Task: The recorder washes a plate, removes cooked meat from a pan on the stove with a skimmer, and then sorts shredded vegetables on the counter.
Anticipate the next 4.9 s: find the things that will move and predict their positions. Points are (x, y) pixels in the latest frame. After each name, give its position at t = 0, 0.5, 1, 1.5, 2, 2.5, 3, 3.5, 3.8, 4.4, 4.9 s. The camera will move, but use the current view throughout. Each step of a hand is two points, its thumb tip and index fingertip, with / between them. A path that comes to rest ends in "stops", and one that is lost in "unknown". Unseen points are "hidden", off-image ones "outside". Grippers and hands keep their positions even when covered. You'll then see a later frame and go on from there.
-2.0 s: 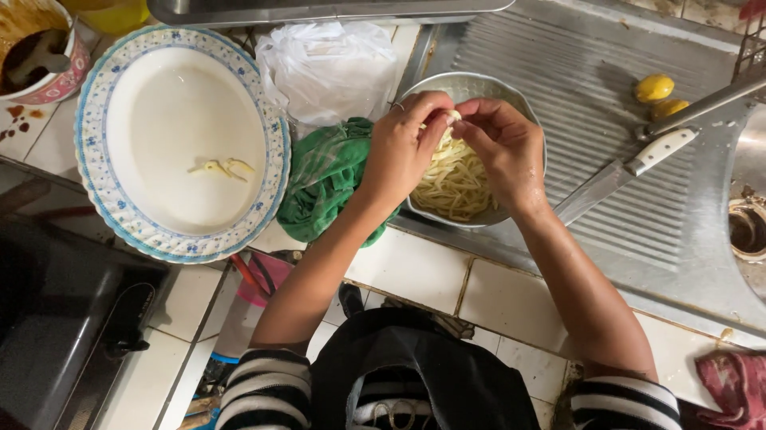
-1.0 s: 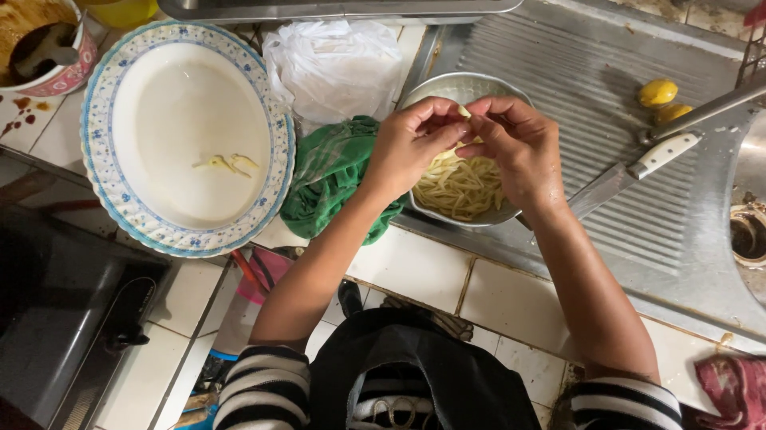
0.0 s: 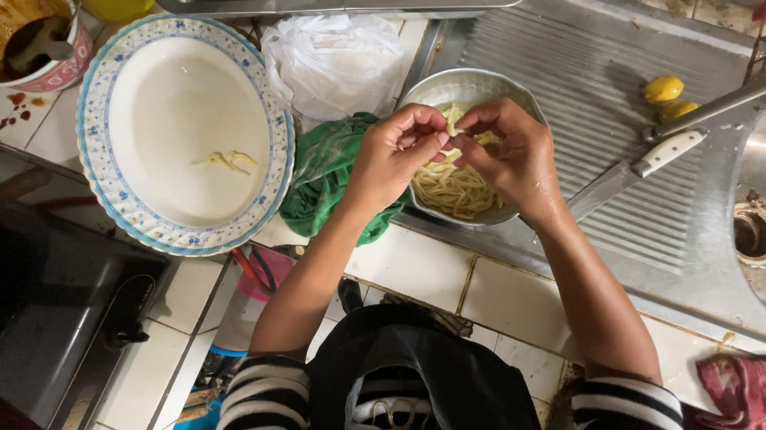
pale yellow vegetable strip: (451, 135) (449, 125) (446, 128) (441, 133) (271, 142) (231, 162) stops
pale yellow vegetable strip: hidden hidden hidden hidden hidden hidden (467, 150) (463, 122) (431, 109) (446, 127) (445, 117)
left hand: (443, 138)/(444, 129) (436, 136)/(431, 132) (437, 129)/(436, 118) (427, 133)/(429, 126) (249, 139)/(243, 133) (392, 146)/(388, 123) (441, 127)/(457, 120) (465, 140)/(470, 120) (430, 116)/(435, 96) (438, 130)/(439, 124) (443, 133)/(437, 114)
right hand: (457, 142)/(464, 123) (455, 139)/(461, 122) (461, 139)/(460, 127) (466, 142)/(465, 134) (460, 149)/(452, 141) (469, 138)/(468, 129) (488, 132)/(486, 126) (473, 129)/(472, 116) (462, 131)/(446, 120) (458, 135)/(452, 121) (452, 126)/(466, 106)

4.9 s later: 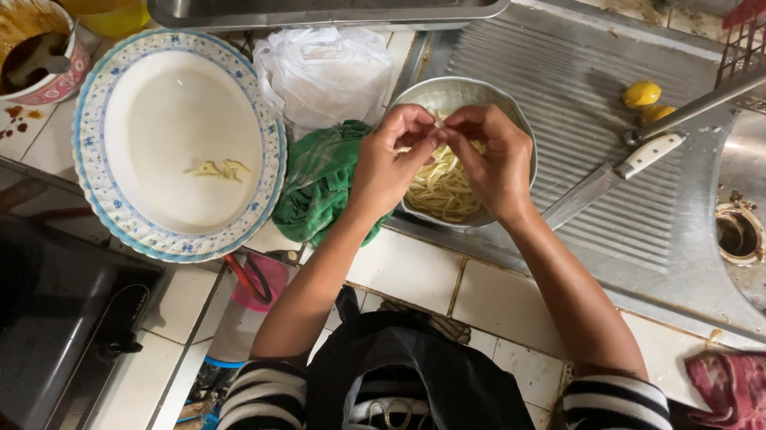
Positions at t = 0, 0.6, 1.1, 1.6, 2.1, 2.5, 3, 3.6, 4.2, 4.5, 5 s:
pale yellow vegetable strip: (227, 171) (227, 171) (227, 171) (227, 171) (227, 171) (227, 171) (227, 171) (227, 171) (226, 166) (227, 171) (207, 173)
pale yellow vegetable strip: (438, 124) (437, 120) (443, 132) (447, 135) (442, 128) (416, 147) (191, 158) (212, 165) (213, 165) (211, 167) (169, 176)
left hand: (436, 140)/(430, 122) (437, 136)/(430, 115) (449, 136)/(449, 114) (450, 146)/(440, 124) (436, 135)/(437, 125) (415, 145)/(416, 137) (203, 149)/(187, 137) (202, 169)/(205, 164) (215, 174)/(203, 172) (211, 172)/(199, 153) (382, 147)/(371, 142)
right hand: (445, 133)/(458, 114) (448, 132)/(450, 116) (462, 142)/(468, 139) (479, 134)/(473, 129) (468, 136)/(458, 130) (473, 134)/(463, 130) (460, 156)/(452, 143) (240, 155)/(250, 156) (243, 166)/(243, 158) (243, 163)/(240, 150) (471, 151)/(455, 150)

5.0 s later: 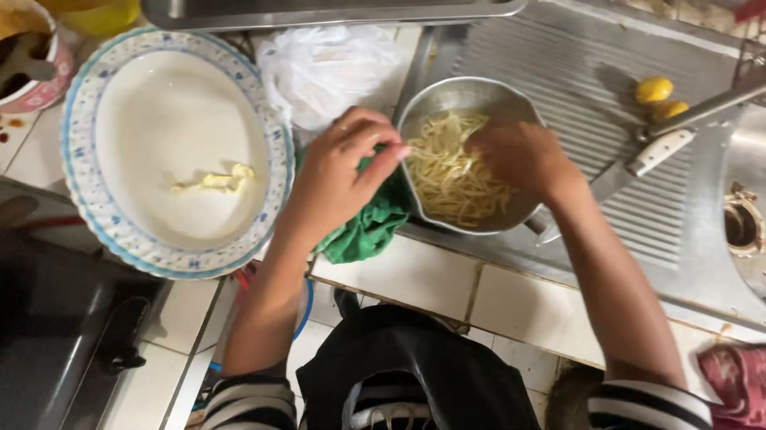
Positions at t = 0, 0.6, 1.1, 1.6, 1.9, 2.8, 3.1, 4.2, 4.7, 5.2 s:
pale yellow vegetable strip: hidden (485, 111) (456, 126) (449, 123) (453, 122) (459, 140) (460, 141) (183, 163) stops
left hand: (405, 150)/(393, 145) (461, 151)/(468, 159) (447, 120)/(463, 117) (458, 145)/(453, 92) (457, 140)/(449, 94) (456, 145)/(446, 116) (467, 155)/(464, 137) (384, 154)/(375, 126) (448, 133)/(465, 136) (453, 136)/(460, 127)
right hand: (486, 149)/(470, 149) (498, 125)/(490, 100) (476, 164)/(471, 149) (467, 137)/(463, 123) (470, 129)/(470, 123) (478, 145)/(469, 137) (481, 142)/(475, 134) (470, 159)/(468, 151) (487, 141)/(478, 135) (478, 148)/(478, 124)

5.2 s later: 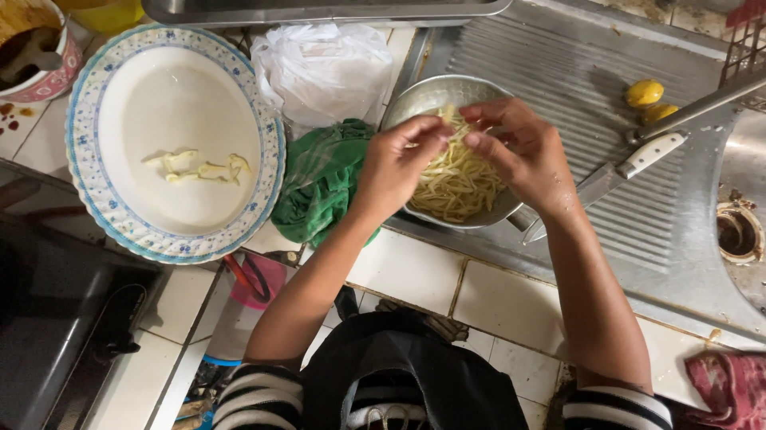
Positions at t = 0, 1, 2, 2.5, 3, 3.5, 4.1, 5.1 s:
pale yellow vegetable strip: (452, 119) hidden hidden hidden (464, 118) (454, 118) (413, 136) (152, 180)
left hand: (441, 133)/(448, 125) (450, 152)/(449, 137) (469, 129)/(465, 107) (467, 128)/(466, 113) (461, 128)/(459, 116) (454, 130)/(447, 118) (418, 138)/(415, 134) (466, 153)/(488, 150)
right hand: (464, 145)/(464, 121) (449, 145)/(445, 135) unknown

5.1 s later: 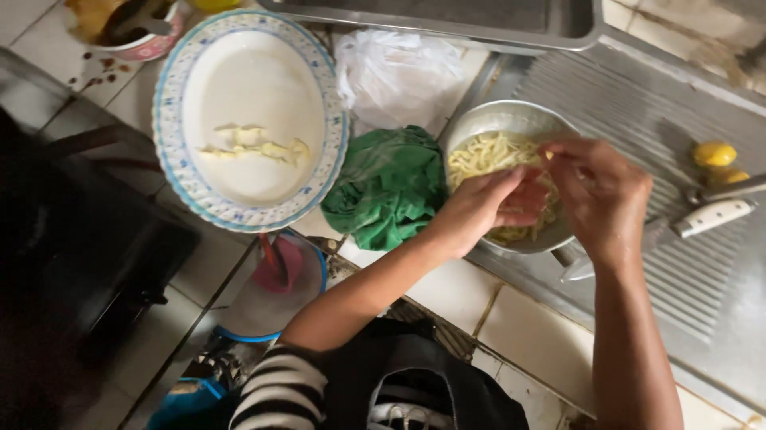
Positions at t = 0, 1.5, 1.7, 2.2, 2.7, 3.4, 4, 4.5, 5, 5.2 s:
pale yellow vegetable strip: (548, 155) (517, 146) (510, 143) (505, 156) (504, 162) (490, 167) (515, 155) (511, 149) stops
left hand: (519, 176)/(541, 176) (504, 151)/(515, 138) (487, 139)/(498, 127) (495, 154)/(504, 153) (496, 153)/(505, 144) (506, 163)/(503, 148) (509, 155)/(515, 140) (507, 152)/(507, 137) (499, 150)/(503, 147) (498, 150)/(503, 149)
right hand: (553, 158)/(551, 147) (532, 155)/(536, 127) (528, 156)/(527, 147) (543, 149)/(547, 141) (521, 164)/(521, 153) (524, 156)/(519, 154) (540, 152)/(523, 152) (517, 158)/(514, 152) (519, 160)/(525, 150) (518, 160)/(524, 150)

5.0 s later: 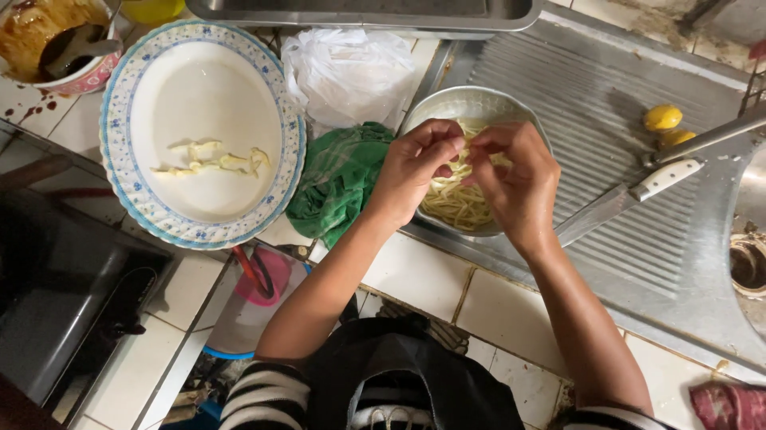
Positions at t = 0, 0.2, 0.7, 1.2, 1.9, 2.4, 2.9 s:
pale yellow vegetable strip: (463, 146) (466, 142) (466, 139) (467, 146) (466, 141) (423, 158) hidden
left hand: (456, 143)/(460, 140) (456, 143)/(460, 142) (453, 143)/(460, 139) (459, 142)/(461, 141) (456, 151)/(461, 142) (451, 154)/(448, 140) (462, 162)/(467, 156)

